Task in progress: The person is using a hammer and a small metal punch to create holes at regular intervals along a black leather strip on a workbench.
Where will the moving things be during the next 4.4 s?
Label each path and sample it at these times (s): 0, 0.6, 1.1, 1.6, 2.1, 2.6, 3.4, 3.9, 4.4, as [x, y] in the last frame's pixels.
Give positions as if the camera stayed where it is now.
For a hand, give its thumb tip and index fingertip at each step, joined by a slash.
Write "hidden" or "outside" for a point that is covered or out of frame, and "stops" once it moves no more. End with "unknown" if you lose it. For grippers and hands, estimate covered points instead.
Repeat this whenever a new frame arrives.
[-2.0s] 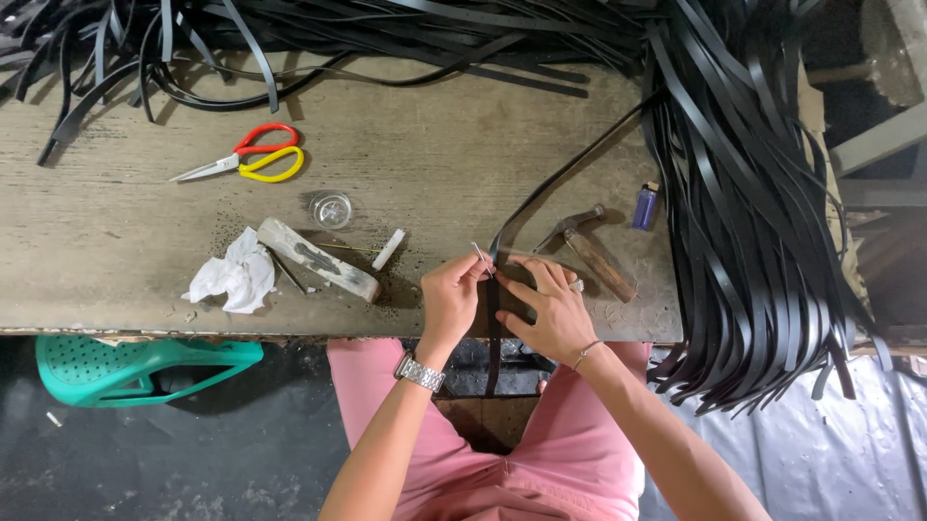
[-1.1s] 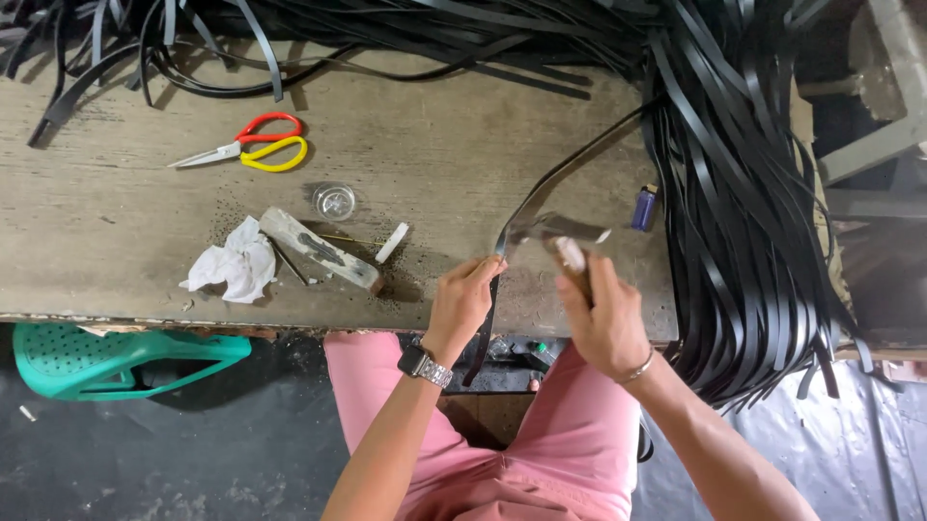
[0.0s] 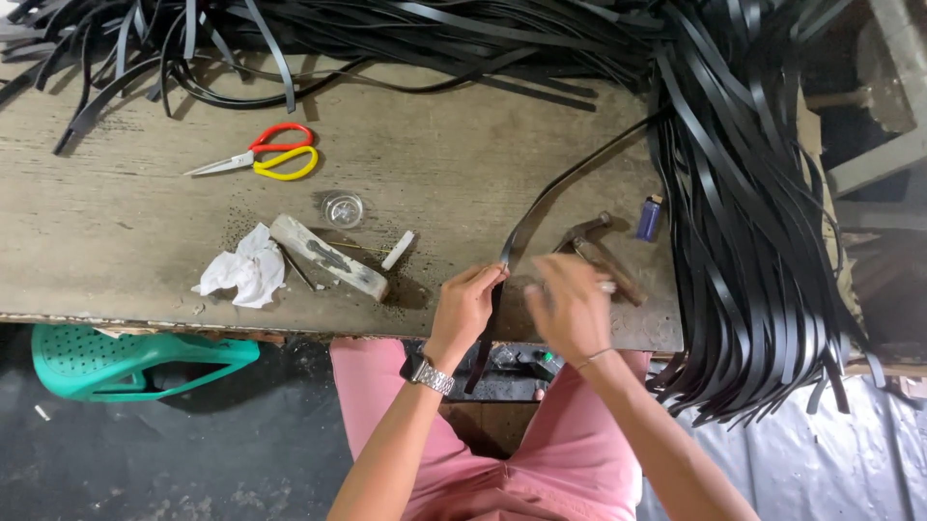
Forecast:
wooden-handled hammer: [594, 255] [594, 255] [594, 255] [594, 255] [594, 255] [566, 248] [577, 246] [586, 260] [586, 260]
small metal punch: [503, 269] [491, 244] [494, 245] [495, 246] [500, 251] [506, 257] [506, 255] [504, 256] [466, 240]
left hand: [494, 277]/[510, 276] [491, 247]/[500, 253] [497, 247]/[505, 253] [498, 247]/[504, 255] [497, 261]/[508, 264] [494, 264]/[508, 266] [499, 263]/[509, 265] [494, 263]/[509, 266] [468, 245]/[477, 243]
right hand: [532, 286]/[532, 261] [494, 300]/[508, 264] [495, 301]/[507, 266] [495, 302]/[507, 270] [572, 277]/[580, 243] [561, 275]/[574, 269] [575, 264]/[592, 244] [494, 293]/[510, 269] [491, 294]/[511, 256]

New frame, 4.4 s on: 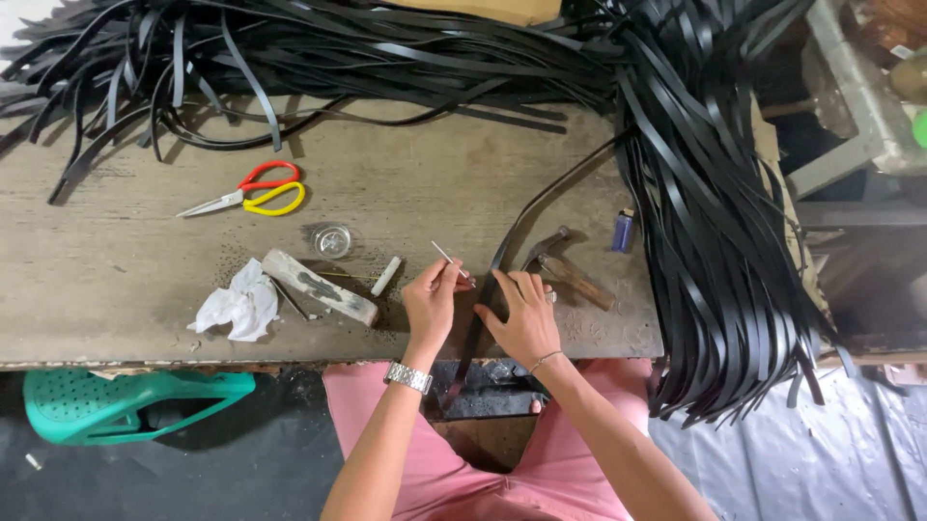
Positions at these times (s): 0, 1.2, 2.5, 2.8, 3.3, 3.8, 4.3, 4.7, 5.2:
small metal punch: [450, 260] [459, 315] [445, 335] [449, 339] [448, 336] [437, 309] [438, 314] [439, 318] [440, 322]
black leather strip: [535, 201] [518, 206] [529, 215] [530, 216] [528, 215] [529, 213] [533, 202] [551, 210] [511, 193]
left hand: [452, 265]/[460, 263] [447, 330]/[452, 314] [437, 327]/[430, 319] [437, 323]/[437, 313] [441, 328]/[438, 307] [438, 322]/[434, 298] [486, 327]/[491, 329] [547, 293]/[527, 295] [484, 180]/[456, 190]
right hand: [478, 310]/[495, 273] [469, 352]/[470, 375] [452, 362]/[463, 370] [462, 367]/[472, 377] [458, 367]/[465, 376] [469, 363]/[471, 378] [479, 374]/[490, 392] [595, 336]/[584, 351] [706, 276]/[693, 292]

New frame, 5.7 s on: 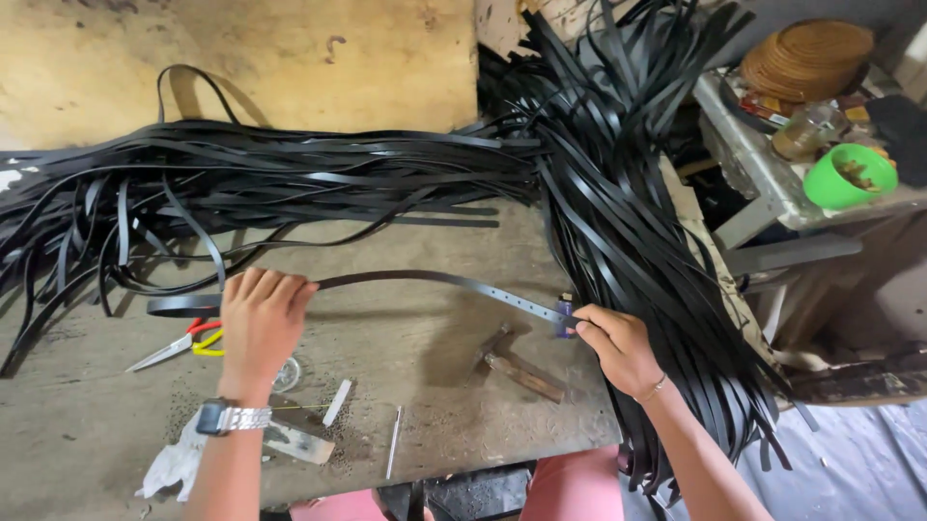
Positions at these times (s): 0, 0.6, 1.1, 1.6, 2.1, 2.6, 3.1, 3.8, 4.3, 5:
black leather strip: [362, 276] [327, 315] [351, 282] [316, 291] [268, 56] [277, 107] hidden hidden hidden hidden
black leather strip: hidden hidden hidden hidden hidden hidden hidden [536, 325] [406, 299] [415, 307]
left hand: [316, 283]/[303, 288] [428, 312]/[428, 313] [308, 270]/[301, 282] [283, 287]/[269, 295] [334, 148]/[320, 111] [585, 419]/[594, 416] [593, 433]/[601, 433] [522, 485]/[516, 505] [454, 465]/[437, 439] [391, 461]/[387, 466]
right hand: [579, 321]/[571, 326] [536, 320]/[527, 317] [548, 298]/[542, 297] [516, 286]/[516, 287] [473, 165]/[479, 131] [632, 409]/[628, 403] [674, 416]/[679, 410] [544, 312]/[540, 296] [432, 370]/[419, 356] [438, 457]/[435, 407]

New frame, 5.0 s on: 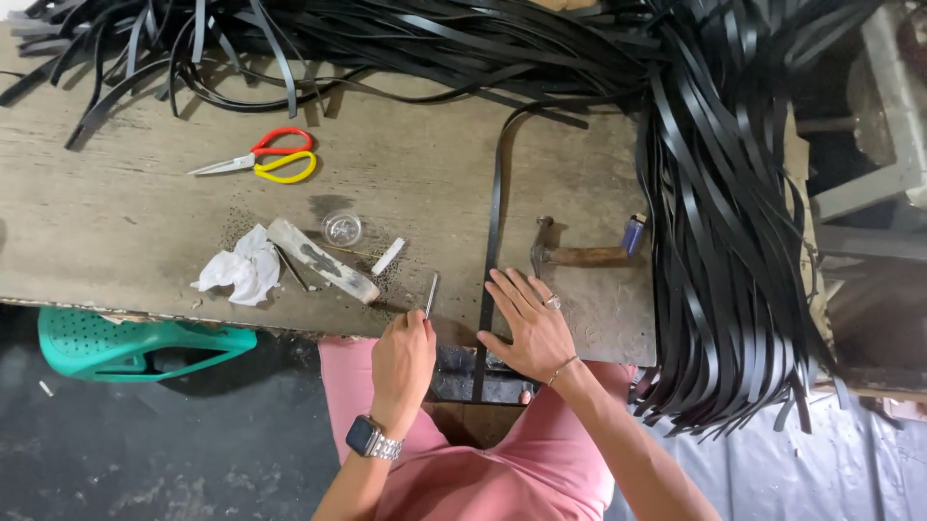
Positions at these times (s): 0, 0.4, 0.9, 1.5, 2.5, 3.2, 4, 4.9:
wooden-handled hammer: [575, 256] [575, 256] [575, 256] [575, 256] [575, 256] [575, 256] [555, 298] [575, 268]
small metal punch: [432, 295] [428, 297] [445, 306] hidden [478, 280] [482, 281] [491, 296] [491, 295]
left hand: [428, 325]/[423, 329] [431, 332]/[438, 327] [416, 344]/[430, 338] [434, 333]/[444, 328] [476, 279]/[486, 278] [485, 285]/[492, 286] [489, 299]/[494, 307] [491, 299]/[496, 306]
right hand: [478, 331]/[487, 285] [484, 332]/[488, 288] [483, 330]/[489, 288] [473, 341]/[485, 286] [475, 332]/[490, 283] [476, 329]/[490, 284] [541, 316]/[559, 320] [578, 292]/[582, 267]

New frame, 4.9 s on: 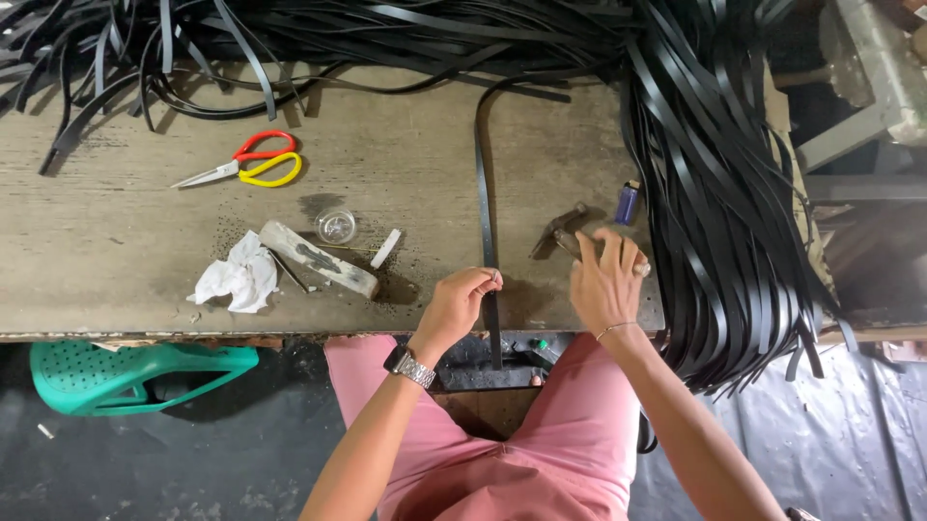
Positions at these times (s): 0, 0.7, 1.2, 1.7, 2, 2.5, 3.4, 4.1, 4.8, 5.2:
wooden-handled hammer: [575, 242] [587, 247] [587, 247] [578, 246] [532, 264] [563, 250] [573, 236] stops
small metal punch: [494, 278] [476, 258] [482, 260] [492, 268] [494, 269] [493, 271] [473, 258] [479, 257] [479, 258] [485, 262]
left hand: [495, 281]/[501, 288] [474, 252]/[484, 260] [485, 259]/[492, 266] [490, 268]/[498, 275] [490, 269]/[495, 281] [490, 271]/[498, 276] [468, 250]/[480, 257] [479, 251]/[487, 260] [478, 252]/[487, 262] [483, 263]/[489, 270]
right hand: [581, 266]/[582, 240] [494, 297]/[497, 274] [498, 299]/[503, 277] [569, 266]/[587, 282] [531, 293]/[556, 289] [551, 273]/[574, 277] [498, 310]/[503, 283] [498, 310]/[501, 283] [499, 312]/[499, 281] [556, 266]/[569, 236]

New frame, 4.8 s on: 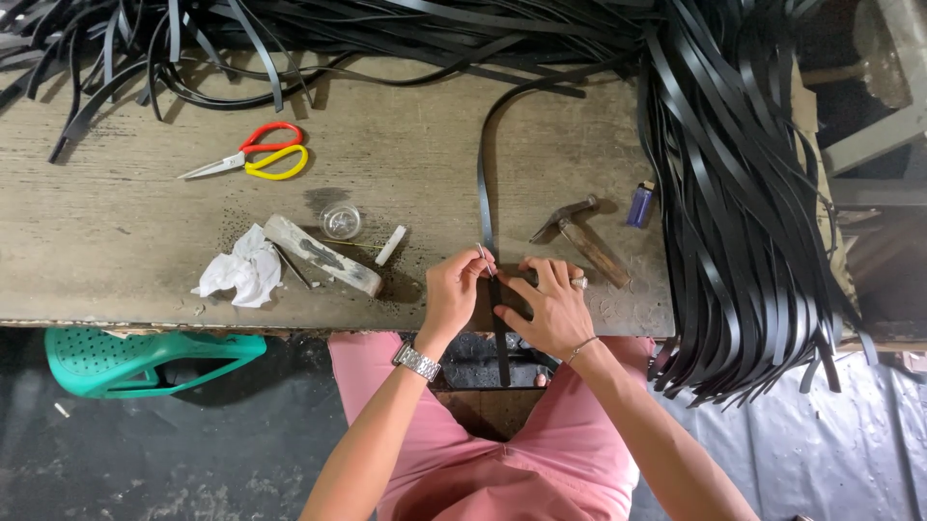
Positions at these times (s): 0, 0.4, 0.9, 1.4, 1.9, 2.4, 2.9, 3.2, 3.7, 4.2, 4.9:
wooden-handled hammer: [584, 243] [584, 243] [548, 269] [535, 269] [578, 235] [578, 235] [578, 235] [578, 235] [578, 235] [578, 235] [540, 264]
small metal punch: [485, 259] [490, 263] [499, 265] [498, 271] [495, 265] [463, 248] [479, 255] [479, 254] [480, 255] [486, 254] [496, 266]
left hand: [484, 253]/[493, 263] [489, 264]/[495, 272] [491, 271]/[499, 274] [491, 273]/[498, 282] [495, 266]/[499, 275] [457, 243]/[470, 247] [475, 249]/[486, 257] [476, 249]/[487, 259] [478, 251]/[489, 262] [483, 255]/[494, 266] [486, 266]/[499, 273]
right hand: [504, 313]/[505, 282] [564, 268]/[579, 238] [542, 297]/[567, 303] [536, 297]/[563, 303] [526, 273]/[527, 248] [491, 305]/[501, 272] [492, 315]/[499, 275] [492, 315]/[497, 273] [493, 314]/[497, 271] [507, 294]/[508, 267] [539, 286]/[552, 283]

